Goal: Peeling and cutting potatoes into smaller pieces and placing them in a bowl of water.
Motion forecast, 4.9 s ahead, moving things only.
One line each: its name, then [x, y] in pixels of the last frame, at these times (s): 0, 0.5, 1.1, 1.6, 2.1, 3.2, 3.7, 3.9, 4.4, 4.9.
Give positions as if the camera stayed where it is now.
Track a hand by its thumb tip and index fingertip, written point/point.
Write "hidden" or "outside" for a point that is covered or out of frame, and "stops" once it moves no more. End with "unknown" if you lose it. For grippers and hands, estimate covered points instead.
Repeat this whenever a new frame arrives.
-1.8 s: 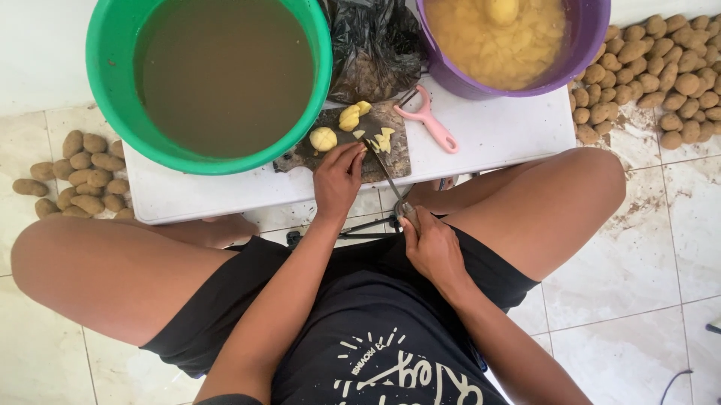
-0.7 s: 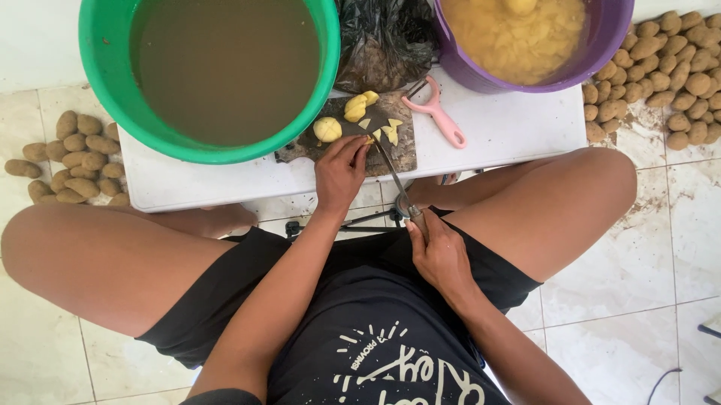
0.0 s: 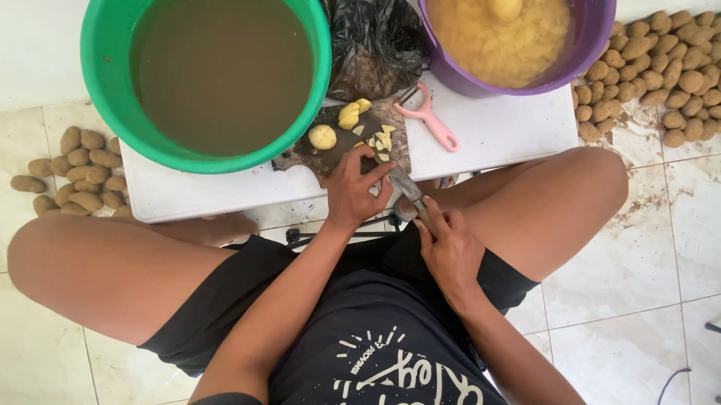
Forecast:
knife with wooden handle: [412, 194] [430, 192] [413, 200] [393, 186] [409, 195] [391, 190] [396, 194] [402, 191] [395, 193] [393, 191]
left hand: [384, 172]/[398, 162] [382, 163]/[384, 134] [360, 157]/[361, 148] [363, 164]/[361, 153] [360, 159]/[361, 149] [360, 152]/[367, 145] stops
right hand: [419, 223]/[426, 198] [444, 230]/[449, 203] [422, 234]/[429, 209] [401, 218]/[410, 195] [416, 231]/[427, 208] [396, 224]/[407, 204] [405, 233]/[417, 213] [406, 231]/[420, 212] [401, 231]/[413, 211] [403, 232]/[414, 212]

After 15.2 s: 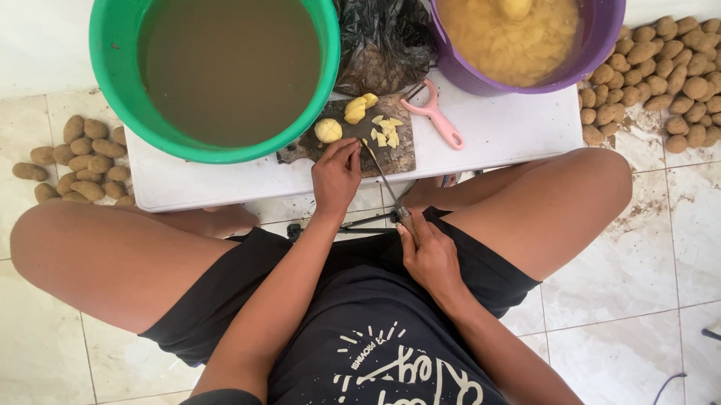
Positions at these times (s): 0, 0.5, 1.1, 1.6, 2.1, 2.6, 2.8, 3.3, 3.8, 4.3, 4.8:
knife with wooden handle: [390, 190] [389, 191] [392, 194] [423, 191] [437, 188] [418, 197] [400, 207] [421, 194] [441, 187] [454, 180] [450, 177]
peeled potato wedge: [370, 100] [370, 100] [370, 100] [370, 100] [370, 100] [370, 100] [370, 100] [370, 100] [370, 100] [370, 123] [371, 144]
left hand: [356, 150]/[358, 144] [356, 150]/[358, 143] [355, 149]/[356, 148] [399, 171]/[367, 134] [401, 145]/[374, 122] [354, 158]/[354, 146] [345, 162]/[349, 148] [396, 174]/[396, 165] [382, 154]/[387, 140] [377, 101]/[375, 105] [363, 161]/[368, 154]
right hand: [400, 227]/[411, 207] [398, 228]/[410, 209] [404, 233]/[415, 213] [436, 222]/[434, 197] [461, 223]/[452, 198] [432, 234]/[437, 206] [417, 236]/[420, 211] [436, 229]/[438, 201] [458, 230]/[466, 204] [463, 225]/[475, 200] [457, 219]/[471, 193]

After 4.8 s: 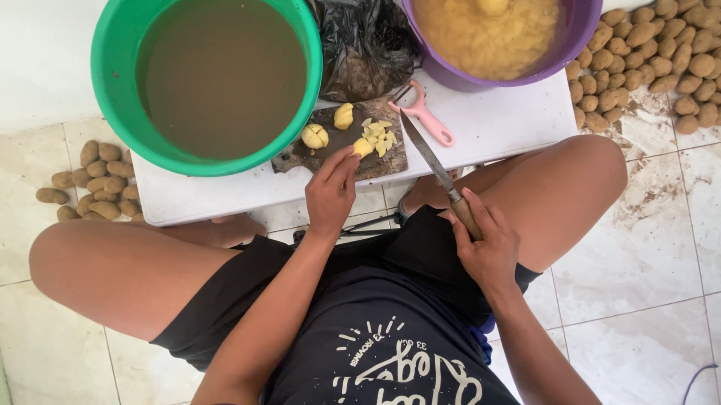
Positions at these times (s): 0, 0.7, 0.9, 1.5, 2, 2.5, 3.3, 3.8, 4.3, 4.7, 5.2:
knife with wooden handle: [442, 174] [404, 195] [398, 190] [387, 187] [383, 187] [376, 187] [377, 191] [376, 191] [373, 182] [383, 193] [397, 199]
peeled potato wedge: [363, 147] [351, 154] [351, 155] [348, 160] [346, 153] [347, 153] [347, 152] [347, 152] [347, 152] [348, 151] [345, 158]
left hand: [355, 164]/[360, 157] [347, 161]/[349, 154] [351, 162]/[349, 155] [356, 164]/[349, 152] [349, 157]/[344, 149] [351, 156]/[347, 147] [350, 155]/[346, 148] [350, 155]/[347, 147] [348, 154]/[345, 149] [349, 155]/[345, 147] [354, 170]/[367, 157]
right hand: [452, 216]/[463, 189] [415, 231]/[422, 206] [410, 225]/[418, 204] [398, 225]/[408, 202] [395, 224]/[402, 201] [391, 227]/[395, 201] [392, 233]/[397, 206] [390, 229]/[395, 205] [385, 215]/[390, 192] [396, 229]/[403, 205] [411, 233]/[415, 206]

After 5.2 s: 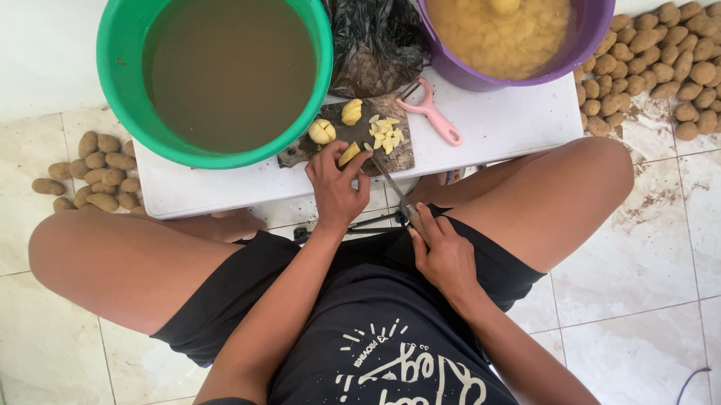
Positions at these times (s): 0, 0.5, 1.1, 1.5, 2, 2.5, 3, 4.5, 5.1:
knife with wooden handle: [401, 197] [411, 198] [393, 190] [382, 189] [379, 187] [384, 189] [388, 187] [379, 194] [380, 193]
left hand: [358, 167]/[372, 154] [359, 165]/[363, 139] [354, 163]/[349, 152] [354, 157]/[350, 148] [351, 154]/[347, 146] [351, 153]/[348, 145] [347, 155]/[346, 145] [351, 157]/[349, 146] [350, 160]/[351, 147]
right hand: [414, 231]/[419, 204] [426, 238]/[430, 210] [405, 230]/[414, 204] [393, 228]/[404, 204] [389, 227]/[396, 204] [396, 230]/[403, 205] [397, 227]/[407, 202] [391, 232]/[397, 207] [394, 235]/[397, 211]

